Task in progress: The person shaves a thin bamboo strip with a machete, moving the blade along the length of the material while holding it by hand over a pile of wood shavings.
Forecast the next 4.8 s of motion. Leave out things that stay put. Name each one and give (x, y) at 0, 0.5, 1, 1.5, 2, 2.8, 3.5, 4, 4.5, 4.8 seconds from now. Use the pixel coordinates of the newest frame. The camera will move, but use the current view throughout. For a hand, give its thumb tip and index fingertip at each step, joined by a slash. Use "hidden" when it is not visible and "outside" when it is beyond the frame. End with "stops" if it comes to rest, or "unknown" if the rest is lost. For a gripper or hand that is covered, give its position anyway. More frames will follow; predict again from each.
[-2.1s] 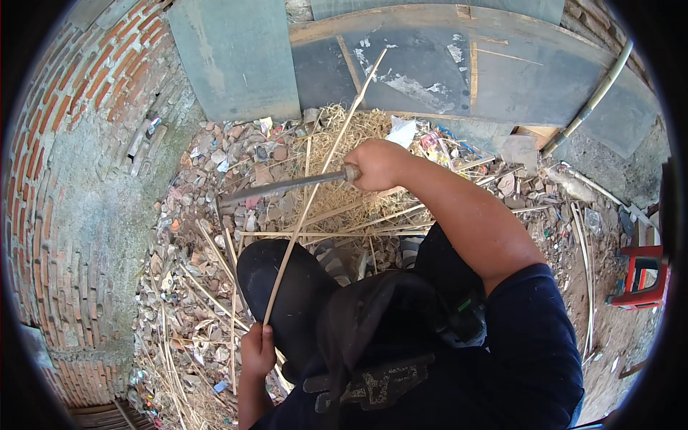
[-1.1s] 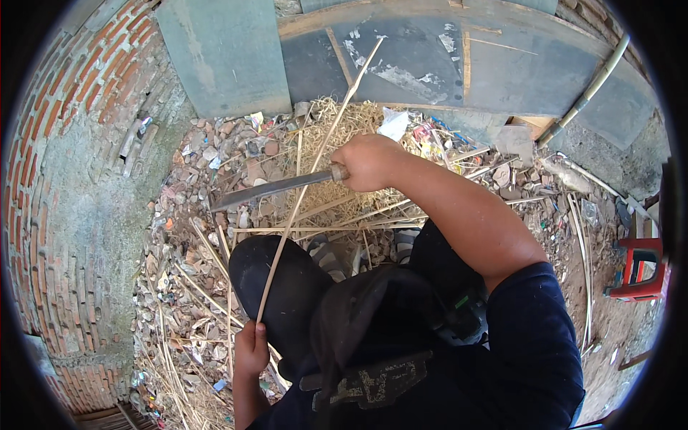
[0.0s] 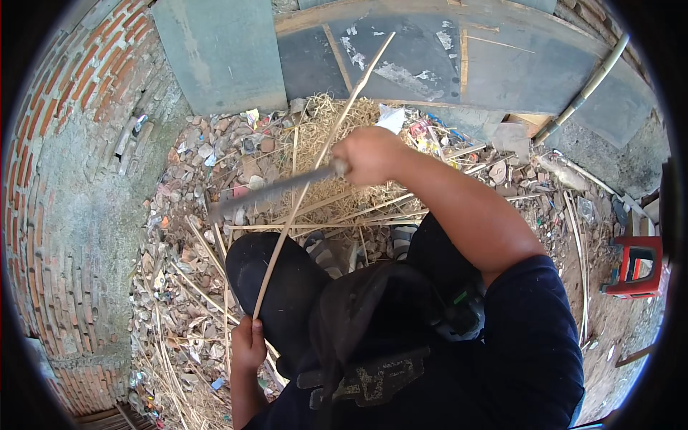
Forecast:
machete: (279, 188) (280, 206) (278, 175) (298, 120) (305, 110) (279, 160) (281, 160) (288, 178) (288, 176) (296, 177)
thin bamboo strip: (313, 174) (308, 171) (307, 168) (295, 162) (292, 167) (290, 162) (290, 162) (299, 180) (297, 177) (297, 186)
right hand: (350, 172)/(347, 167) (349, 179)/(345, 170) (351, 170)/(351, 163) (359, 140)/(359, 137) (361, 138)/(361, 136) (352, 162)/(350, 155) (353, 160)/(353, 153) (363, 169)/(358, 163) (363, 169)/(359, 162) (368, 168)/(363, 161)

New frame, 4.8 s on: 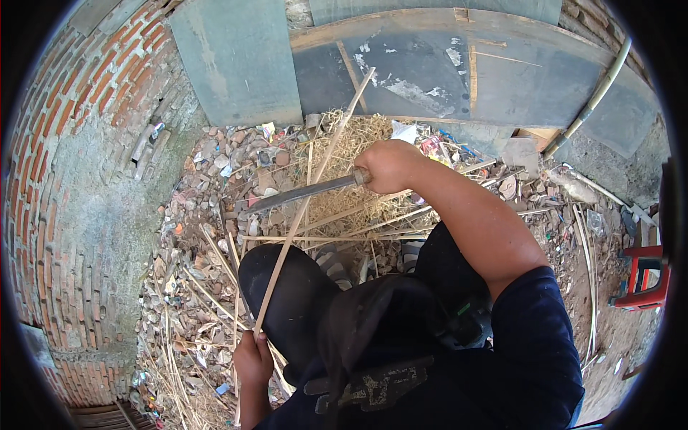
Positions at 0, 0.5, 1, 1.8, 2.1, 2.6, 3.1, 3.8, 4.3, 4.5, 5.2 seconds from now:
machete: (306, 191) (306, 158) (304, 159) (304, 154) (326, 151) (292, 204) (307, 148) (307, 149) (307, 149) (306, 149) (301, 159)
thin bamboo strip: (307, 200) (316, 203) (315, 207) (314, 194) (307, 192) (315, 184) (307, 181) stops
left hand: (261, 334)/(257, 342) (267, 331)/(266, 344) (269, 330)/(267, 342) (267, 330)/(266, 340) (264, 329)/(267, 337) (265, 329)/(265, 337) (267, 327)/(268, 337) (266, 326)/(269, 333) (267, 326)/(267, 337) stops
right hand: (376, 183)/(371, 176) (366, 171)/(368, 167) (361, 172)/(366, 167) (362, 169)/(364, 168) (362, 177)/(361, 171) (358, 190)/(359, 185) (365, 173)/(369, 164) (365, 174)/(370, 164) (365, 174)/(370, 164) (365, 174)/(371, 164) (369, 169)/(370, 160)

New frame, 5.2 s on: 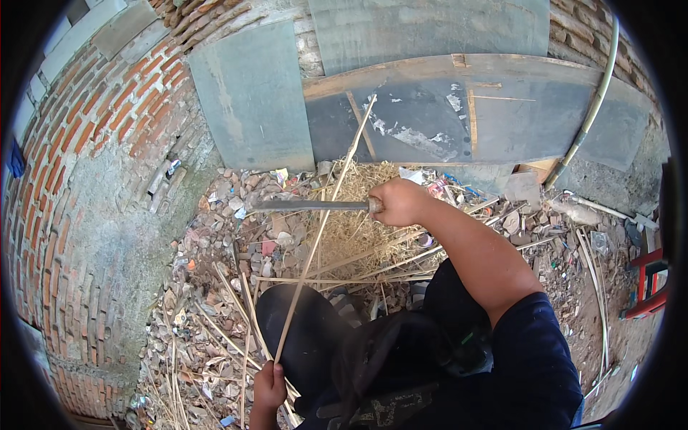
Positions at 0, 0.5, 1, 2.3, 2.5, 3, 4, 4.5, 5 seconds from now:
machete: (317, 205) (312, 213) (341, 182) (333, 190) (317, 203) (317, 214) (324, 194) stops
thin bamboo strip: (320, 229) (320, 237) (330, 242) (329, 236) (323, 228) stops
right hand: (379, 215)/(380, 207) (373, 221)/(374, 216) (389, 200)/(390, 195) (382, 210)/(386, 203) (376, 216)/(377, 210) (377, 222)/(376, 216) (381, 213)/(383, 206) stops

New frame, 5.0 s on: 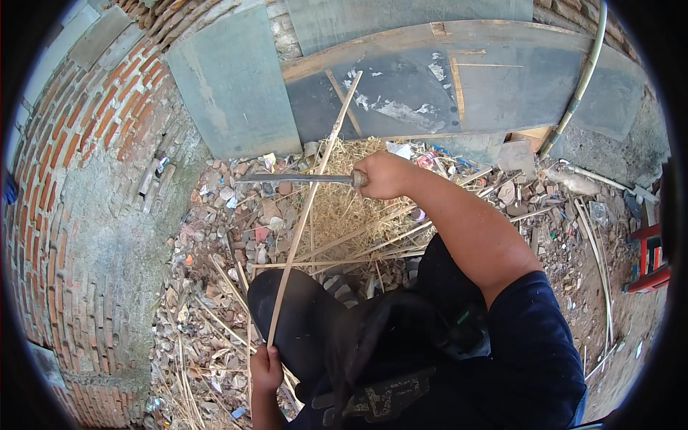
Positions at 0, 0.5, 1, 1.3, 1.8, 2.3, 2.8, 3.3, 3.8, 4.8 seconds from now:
machete: (303, 178) (302, 188) (307, 186) (335, 154) (334, 151) (345, 125) (316, 193) (328, 142) (373, 103) (313, 150)
thin bamboo strip: (306, 207) (307, 213) (316, 223) (321, 228) (322, 220) (321, 221) (317, 211) (313, 202) (317, 209) (306, 194)
right hand: (363, 192)/(368, 182) (365, 195)/(364, 187) (367, 192)/(366, 186) (373, 175)/(377, 171) (379, 174)/(380, 169) (387, 159)/(391, 154) (376, 175)/(372, 167) (382, 158)/(379, 149) (403, 140)/(406, 131) (384, 161)/(382, 155)

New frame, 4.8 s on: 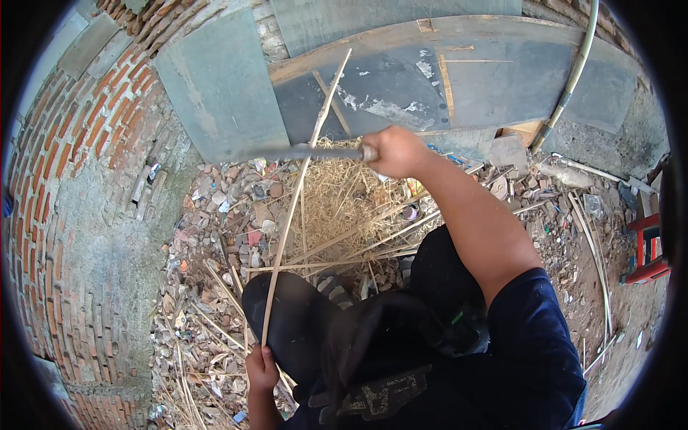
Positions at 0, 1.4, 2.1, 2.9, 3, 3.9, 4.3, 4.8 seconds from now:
machete: (301, 153) (367, 114) (394, 102) (499, 237) (507, 259) (499, 271) (500, 277) (503, 283)
thin bamboo strip: (296, 197) (303, 203) (255, 325) hidden hidden hidden hidden hidden
thin bamboo strip: hidden hidden hidden (501, 295) (501, 295) (501, 295) (502, 269) (494, 287)
left hand: (265, 345)/(269, 355) (270, 343)/(269, 353) (293, 403)/(278, 409) (300, 314)/(299, 318) (299, 312)/(298, 316) (364, 254)/(357, 257) (345, 241)/(340, 244) (215, 252)/(220, 252)
right hand: (372, 162)/(370, 155) (391, 140)/(394, 127) (420, 141)/(428, 135) (505, 270)/(509, 266) (504, 290)/(510, 288) (493, 305)/(496, 304) (486, 309)/(494, 312) (486, 316)/(494, 318)

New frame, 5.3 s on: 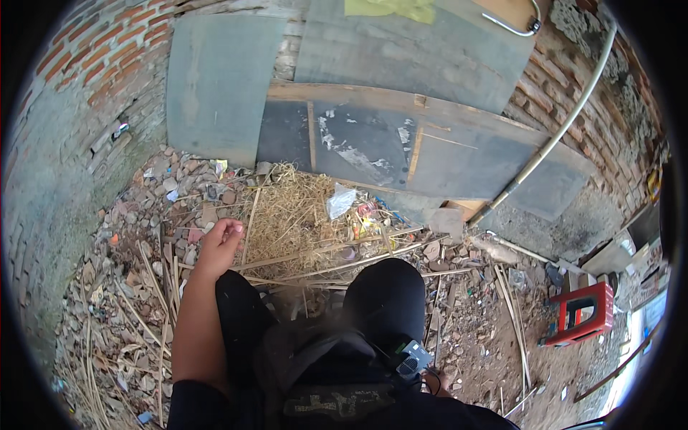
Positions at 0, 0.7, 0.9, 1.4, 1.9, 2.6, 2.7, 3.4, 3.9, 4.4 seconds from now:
machete: (437, 344) (452, 245) (435, 230) (400, 206) (333, 166) (254, 231) (247, 242) (241, 234) (249, 216) (246, 243)
thin bamboo strip: (404, 283) (368, 188) (329, 218) (325, 257) (302, 232) (255, 203) (257, 200) (267, 208) stops
left hand: (239, 227)/(240, 227) (239, 239)/(229, 221) (232, 237)/(211, 212) (222, 247)/(207, 229) (206, 335)/(191, 340) (201, 345)/(201, 358) (201, 342)/(199, 356) (199, 346)/(197, 358) (199, 347)/(199, 359) (199, 354)/(198, 366)
right hand: (423, 374)/(429, 372) (452, 292)/(462, 288) (451, 273)/(460, 266) (445, 248)/(448, 229) (395, 192)/(397, 172) (318, 240)/(312, 225) (310, 242)/(303, 229) (300, 235)/(294, 227) (306, 227)/(303, 222) (302, 239)/(296, 232)

